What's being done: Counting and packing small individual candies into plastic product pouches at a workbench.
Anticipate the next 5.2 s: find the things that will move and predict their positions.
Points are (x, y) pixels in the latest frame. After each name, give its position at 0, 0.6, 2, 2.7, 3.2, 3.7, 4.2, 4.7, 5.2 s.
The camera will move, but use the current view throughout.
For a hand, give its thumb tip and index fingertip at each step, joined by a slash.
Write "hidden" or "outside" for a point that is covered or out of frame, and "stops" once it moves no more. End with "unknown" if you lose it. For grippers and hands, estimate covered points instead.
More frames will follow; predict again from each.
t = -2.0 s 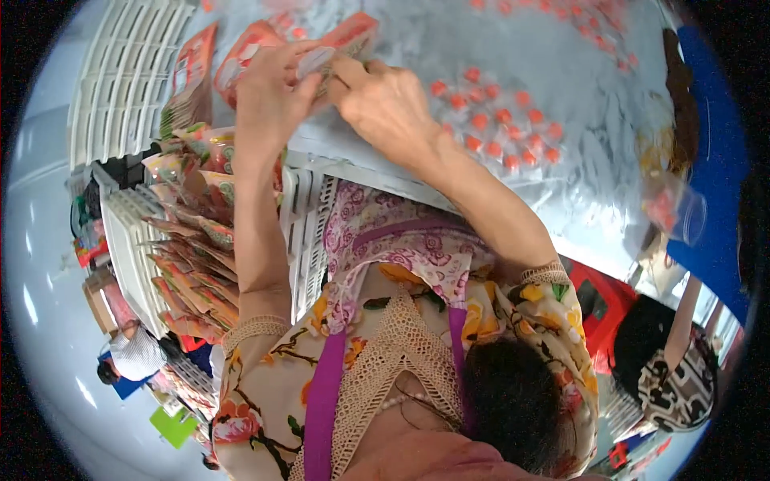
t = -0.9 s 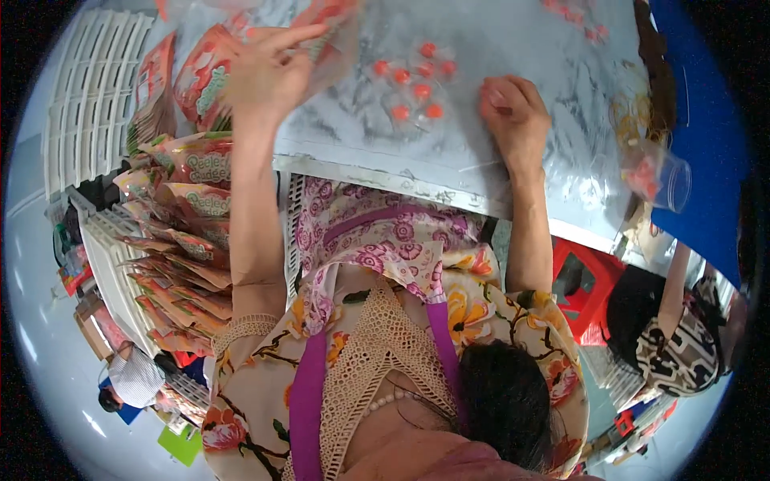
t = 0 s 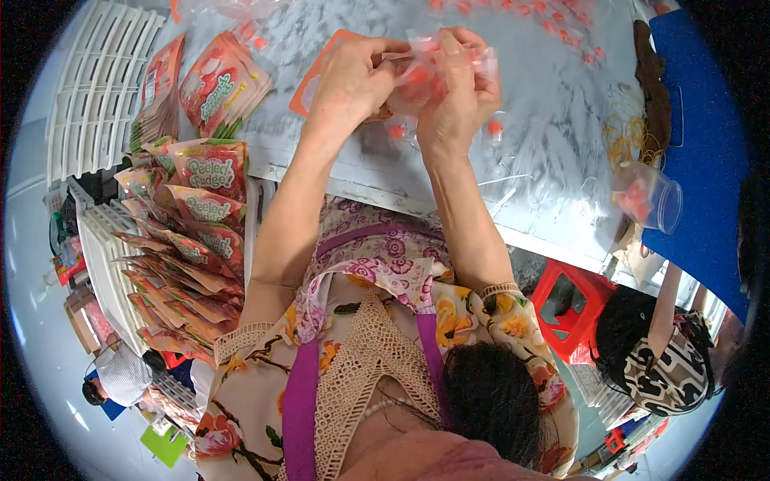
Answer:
red printed candy pouch: (355, 78) (360, 73) (419, 69) (385, 41) (391, 64) (387, 52) (387, 60) (375, 51) (365, 83)
handful of wrapped red candies: (443, 70) (439, 72) (480, 46) hidden hidden hidden hidden hidden hidden
left hand: (390, 62)/(402, 52) (401, 66)/(423, 38) (404, 46)/(420, 30) (365, 10)/outside (373, 29)/(396, 4) (365, 13)/outside (351, 29)/(358, 29) (311, 52)/(311, 43) (342, 65)/(342, 49)
right hand: (451, 42)/(455, 32) (462, 39)/(479, 21) (532, 17)/(517, 7) (504, 98)/(511, 76) (472, 49)/(476, 22) (408, 84)/(433, 38) (422, 55)/(425, 48) (462, 42)/(466, 38) (408, 62)/(407, 28)

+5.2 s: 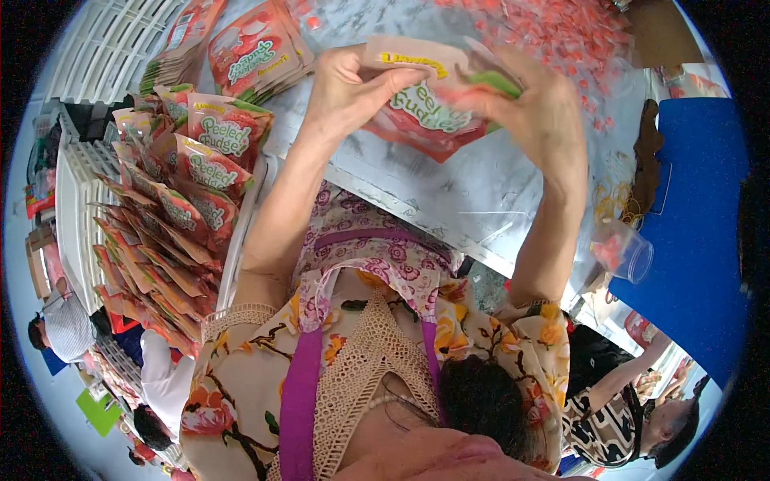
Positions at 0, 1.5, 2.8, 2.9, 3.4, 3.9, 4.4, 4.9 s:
red printed candy pouch: (433, 99) (321, 119) (259, 110) (245, 104) (235, 123) (230, 134) hidden hidden
handful of wrapped red candies: hidden hidden hidden hidden hidden (539, 41) (483, 104) (485, 134)
left hand: (411, 75)/(416, 60) (333, 74)/(331, 54) (190, 175)/(202, 160) (184, 184)/(199, 173) (197, 156)/(201, 145) (232, 105)/(233, 76) (413, 97)/(436, 75) (438, 140)/(470, 112)
right hand: (472, 94)/(480, 65) (380, 58)/(396, 37) (321, 57)/(315, 38) (291, 56)/(288, 35) (233, 127)/(232, 106) (513, 32)/(518, 19) (521, 94)/(514, 85) (534, 151)/(530, 127)

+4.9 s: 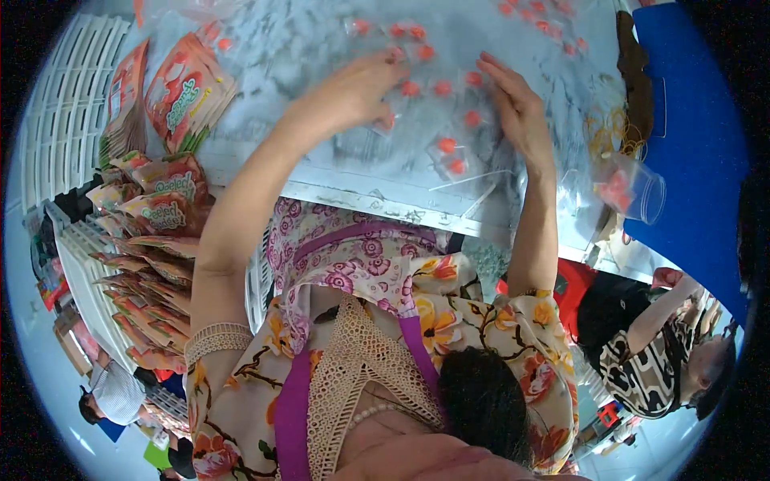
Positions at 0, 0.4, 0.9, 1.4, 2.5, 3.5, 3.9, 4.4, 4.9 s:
handful of wrapped red candies: (433, 87) (447, 113) (468, 115) hidden hidden (441, 131) stops
left hand: (384, 109)/(410, 69) (419, 134)/(434, 90) (445, 148)/(458, 128) (414, 167)/(427, 153) (333, 97)/(342, 73) (308, 151)/(320, 90) (323, 148)/(338, 85) (381, 71)/(391, 35) (349, 10)/outside
right hand: (495, 88)/(482, 63) (497, 110)/(484, 85) (515, 128)/(515, 104) (469, 124)/(467, 105) (465, 100)/(450, 74) (419, 110)/(380, 90) (426, 112)/(405, 85) (439, 66)/(434, 29) (410, 62)/(398, 24)

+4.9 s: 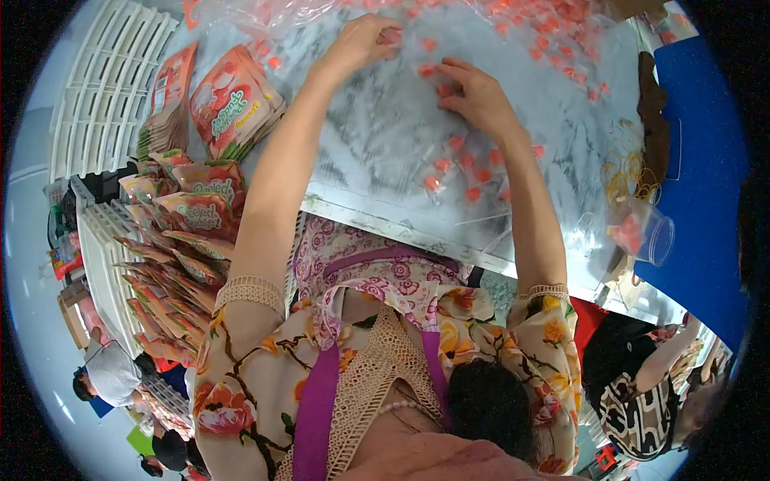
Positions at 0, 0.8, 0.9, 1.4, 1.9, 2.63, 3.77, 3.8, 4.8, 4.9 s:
handful of wrapped red candies: (472, 168) (472, 168) (472, 168) (472, 168) (472, 168) (464, 161) (429, 151) (426, 149) (439, 115) (450, 119)
left hand: (391, 44)/(400, 22) (407, 31)/(412, 22) (416, 29)/(420, 23) (416, 24)/(425, 8) (414, 97)/(429, 54) (473, 131)/(476, 105) (432, 103)/(434, 94) (431, 100)/(433, 91) (243, 134)/(245, 129) (242, 131)/(244, 128)
right hand: (445, 102)/(436, 64) (454, 104)/(450, 65) (451, 103)/(449, 63) (455, 111)/(458, 70) (436, 105)/(423, 73) (450, 182)/(500, 111) (404, 156)/(435, 103) (403, 153)/(432, 101) (439, 120)/(439, 96) (448, 123)/(450, 101)

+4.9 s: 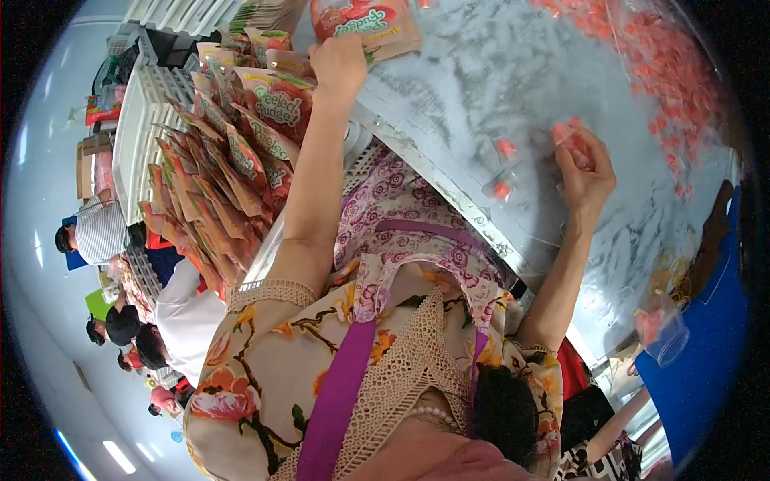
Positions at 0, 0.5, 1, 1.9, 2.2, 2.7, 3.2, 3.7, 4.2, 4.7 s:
stack of red printed pouches: (365, 26) (406, 40) (421, 43) (407, 53) stops
handful of wrapped red candies: (573, 141) (596, 153) (539, 88) (488, 58) (478, 69) (470, 73) (485, 76) (477, 58) (477, 77) (483, 76)
left hand: (356, 45)/(358, 45) (428, 50)/(423, 57) (449, 64)/(442, 67) (456, 78)/(455, 61) (451, 68)/(460, 62) (452, 36)/(452, 35) (452, 57)/(457, 51) (454, 51)/(457, 43) (457, 59)/(458, 54) (473, 61)/(475, 55)
right hand: (562, 142)/(574, 124) (579, 141)/(591, 123) (520, 83)/(527, 65) (470, 48)/(476, 32) (459, 66)/(465, 52) (452, 69)/(460, 59) (468, 62)/(470, 55) (464, 54)/(470, 49) (467, 70)/(469, 59) (469, 65)/(473, 64)

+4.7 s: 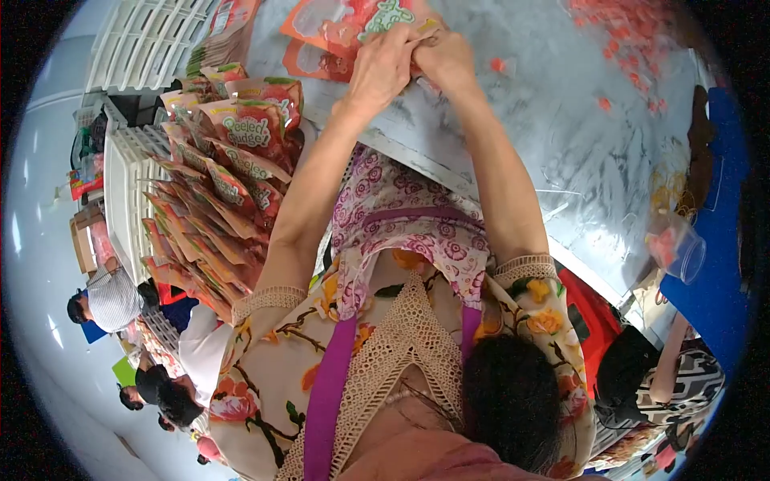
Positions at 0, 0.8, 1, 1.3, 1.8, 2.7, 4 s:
red printed candy pouch: (359, 22) (399, 16) (409, 16) (425, 13) (439, 24) (452, 18) (497, 1)
handful of wrapped red candies: (427, 54) (462, 45) (475, 39) (486, 40) (492, 51) (488, 48) hidden
left hand: (412, 42)/(413, 36) (441, 28)/(440, 22) (460, 31)/(460, 26) (465, 32)/(485, 18) (461, 25)/(482, 22) (471, 20)/(476, 9) outside
right hand: (413, 48)/(417, 47) (472, 28)/(460, 20) (469, 36)/(458, 30) (479, 41)/(465, 38) (503, 33)/(490, 29) (488, 31)/(476, 12) (453, 115)/(489, 65)

